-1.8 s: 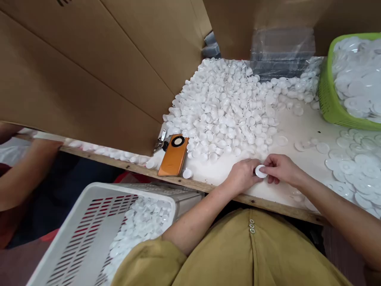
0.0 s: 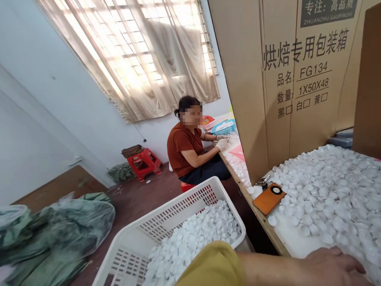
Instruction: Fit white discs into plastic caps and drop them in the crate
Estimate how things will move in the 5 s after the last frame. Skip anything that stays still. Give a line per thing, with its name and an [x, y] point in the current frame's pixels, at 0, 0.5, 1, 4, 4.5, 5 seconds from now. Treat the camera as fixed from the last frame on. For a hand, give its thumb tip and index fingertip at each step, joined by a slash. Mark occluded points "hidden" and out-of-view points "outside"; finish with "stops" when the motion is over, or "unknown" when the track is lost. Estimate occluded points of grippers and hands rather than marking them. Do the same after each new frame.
left hand: outside outside/[373, 271] [357, 274]/[363, 263] outside outside outside

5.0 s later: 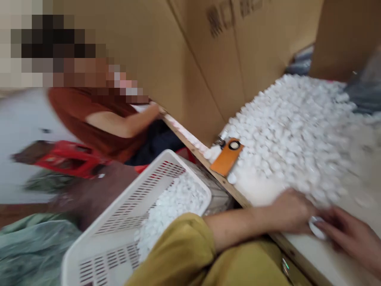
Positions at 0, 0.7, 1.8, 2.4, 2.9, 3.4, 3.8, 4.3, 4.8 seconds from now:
white plastic disc: [317, 227] [323, 222] hidden hidden hidden hidden hidden hidden hidden
white plastic disc: hidden hidden hidden hidden [350, 237] [340, 232] [337, 231] [337, 231] hidden
right hand: [315, 223]/[325, 232] [319, 218]/[331, 221] outside [376, 224]/[374, 216] [357, 233]/[359, 239] [335, 227]/[347, 234] [333, 225]/[346, 233] [330, 224]/[345, 230] outside

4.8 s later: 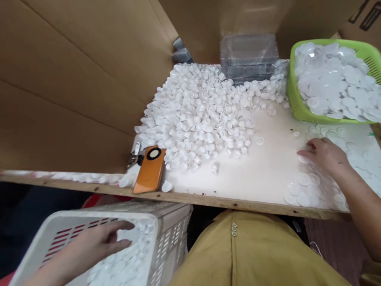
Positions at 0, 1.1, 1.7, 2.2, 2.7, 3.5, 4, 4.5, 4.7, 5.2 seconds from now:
white plastic disc: hidden [257, 170] [249, 169] [250, 170] hidden hidden hidden hidden hidden hidden
white plastic disc: hidden hidden hidden hidden hidden [301, 157] [248, 165] [249, 171] [246, 174] [253, 170]
white plastic cap: hidden hidden hidden hidden hidden [247, 163] [246, 168] [246, 169] stops
right hand: [302, 149]/[310, 147] [256, 169]/[260, 169] [247, 170]/[255, 169] [250, 170]/[254, 170] [290, 138]/[291, 133] [299, 159]/[301, 159] [256, 170]/[250, 167] [246, 173]/[250, 171] [244, 174]/[251, 174] [252, 171]/[256, 167]

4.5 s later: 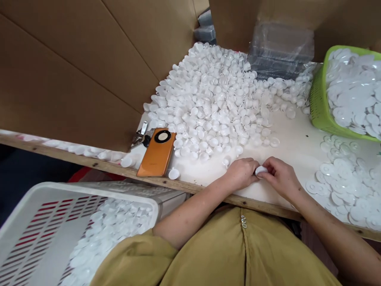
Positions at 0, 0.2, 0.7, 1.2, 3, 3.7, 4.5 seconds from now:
white plastic disc: hidden hidden hidden hidden [311, 186] [271, 165] [257, 167]
right hand: [259, 172]/[263, 171] [257, 173]/[264, 174] [266, 171]/[270, 168] [257, 166]/[259, 165] [313, 181]/[313, 175] [274, 168]/[273, 169] [256, 166]/[262, 163]

